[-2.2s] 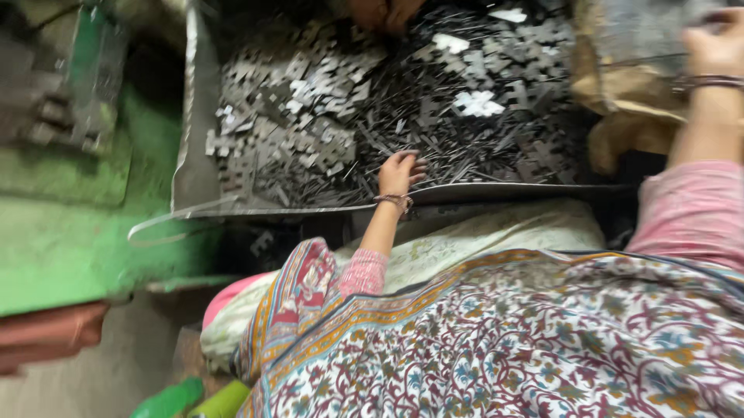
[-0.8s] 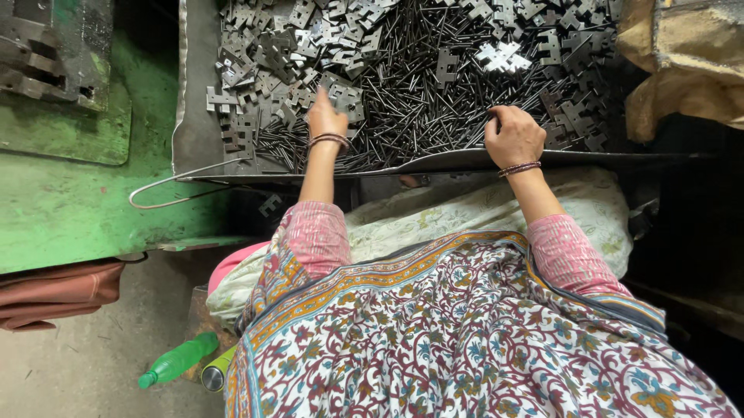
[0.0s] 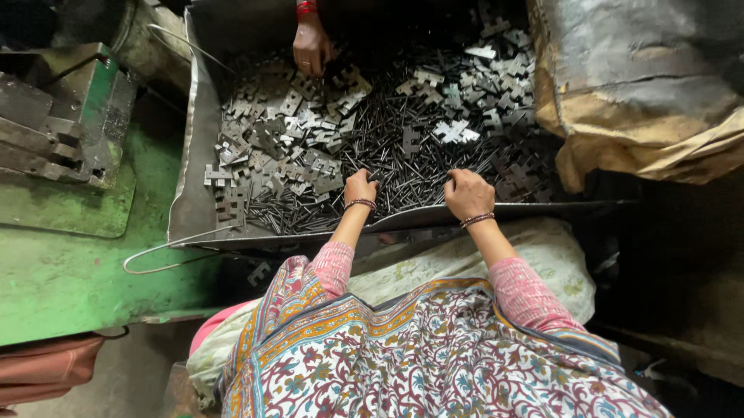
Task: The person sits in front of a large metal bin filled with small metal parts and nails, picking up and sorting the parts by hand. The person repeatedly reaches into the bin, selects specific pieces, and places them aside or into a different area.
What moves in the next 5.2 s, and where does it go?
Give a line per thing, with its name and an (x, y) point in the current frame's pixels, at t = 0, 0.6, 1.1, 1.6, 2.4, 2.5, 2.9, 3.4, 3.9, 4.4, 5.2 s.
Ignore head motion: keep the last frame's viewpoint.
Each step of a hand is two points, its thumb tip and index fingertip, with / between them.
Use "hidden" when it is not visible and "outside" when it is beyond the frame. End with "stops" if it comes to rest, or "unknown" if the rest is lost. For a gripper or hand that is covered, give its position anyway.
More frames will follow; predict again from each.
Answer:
silver notched hinge plate: (371, 177) (398, 171) (393, 174) (389, 176) (395, 181) (394, 181) (395, 182) (394, 180) (394, 178) (387, 169) (397, 177)
dark notched hinge plate: hidden hidden hidden hidden (508, 166) (506, 165) (475, 163) (428, 161) (405, 163) (386, 166) (401, 178)
left hand: (376, 182)/(369, 176) (397, 175)/(395, 174) (390, 176)/(387, 176) (391, 178)/(386, 175) (393, 179)/(393, 174) stops
right hand: (450, 180)/(450, 176) (424, 186)/(424, 178) (408, 188)/(415, 187) (400, 188)/(410, 186) (517, 163)/(518, 158) (512, 167)/(516, 163) (500, 171)/(508, 165) (435, 163)/(434, 158) (410, 165)/(408, 156) (386, 184)/(387, 176) (400, 169)/(393, 170)

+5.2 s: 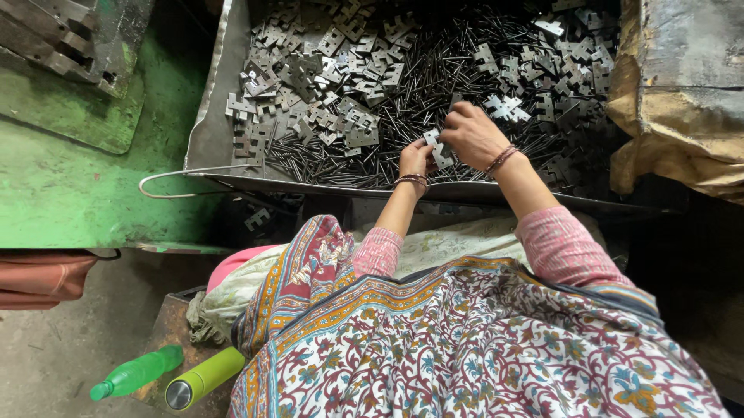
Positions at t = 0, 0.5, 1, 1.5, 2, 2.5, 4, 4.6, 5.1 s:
left hand: (431, 144)/(436, 138) (422, 135)/(434, 138) (431, 143)/(437, 141) (436, 146)/(435, 131) (437, 149)/(437, 134) (436, 149)/(437, 135) (434, 143)/(441, 138) (366, 137)/(354, 132) (343, 140)/(335, 130)
right hand: (455, 140)/(447, 139) (454, 136)/(434, 132) (441, 163)/(451, 136) (448, 170)/(450, 147) stops

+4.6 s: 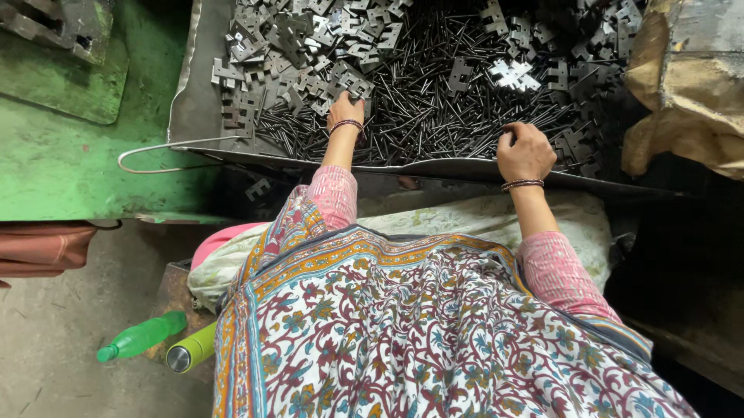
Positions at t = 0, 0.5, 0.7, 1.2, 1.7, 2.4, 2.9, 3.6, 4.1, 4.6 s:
grey notched hinge plate: hidden (330, 92) (319, 91) hidden hidden hidden (426, 98) (427, 124) stops
dark notched hinge plate: hidden hidden hidden hidden hidden hidden hidden (537, 131) (467, 132) (466, 136)
left hand: (361, 103)/(349, 97) (337, 105)/(328, 94) (317, 104)/(304, 82) (408, 106)/(413, 104) (416, 121)/(418, 112) (422, 111)/(422, 108) (436, 110)/(434, 99) (435, 126)/(428, 108) (433, 126)/(430, 110) (435, 133)/(432, 109)
right hand: (509, 131)/(507, 128) (510, 131)/(508, 131) (508, 130)/(506, 130) (509, 130)/(507, 129) (507, 131)/(507, 131) (511, 131)/(510, 132) (511, 135)/(511, 132) (532, 141)/(538, 135) (463, 145)/(470, 133) (463, 147)/(477, 128)

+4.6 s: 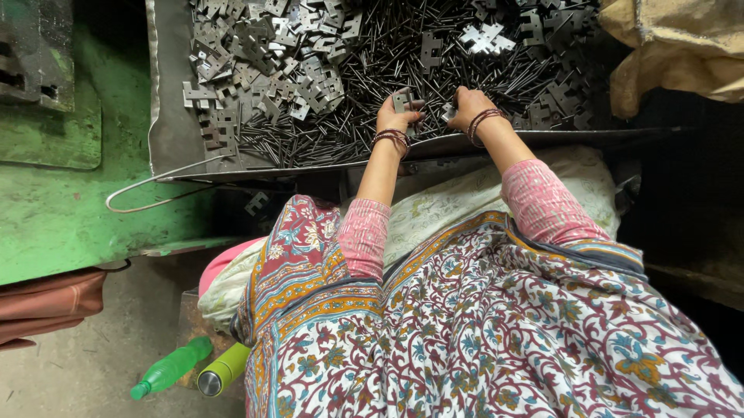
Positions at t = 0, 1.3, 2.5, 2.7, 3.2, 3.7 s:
grey notched hinge plate: (403, 104) (415, 125) outside outside hidden hidden
dark notched hinge plate: (450, 111) (423, 128) outside outside hidden hidden
left hand: (417, 116)/(409, 91) (403, 96)/(417, 103) outside outside outside (315, 100)/(313, 86)
right hand: (449, 124)/(460, 100) (431, 117)/(408, 112) (493, 112)/(493, 109) (518, 101)/(518, 98) (501, 108)/(500, 106) (482, 114)/(477, 112)

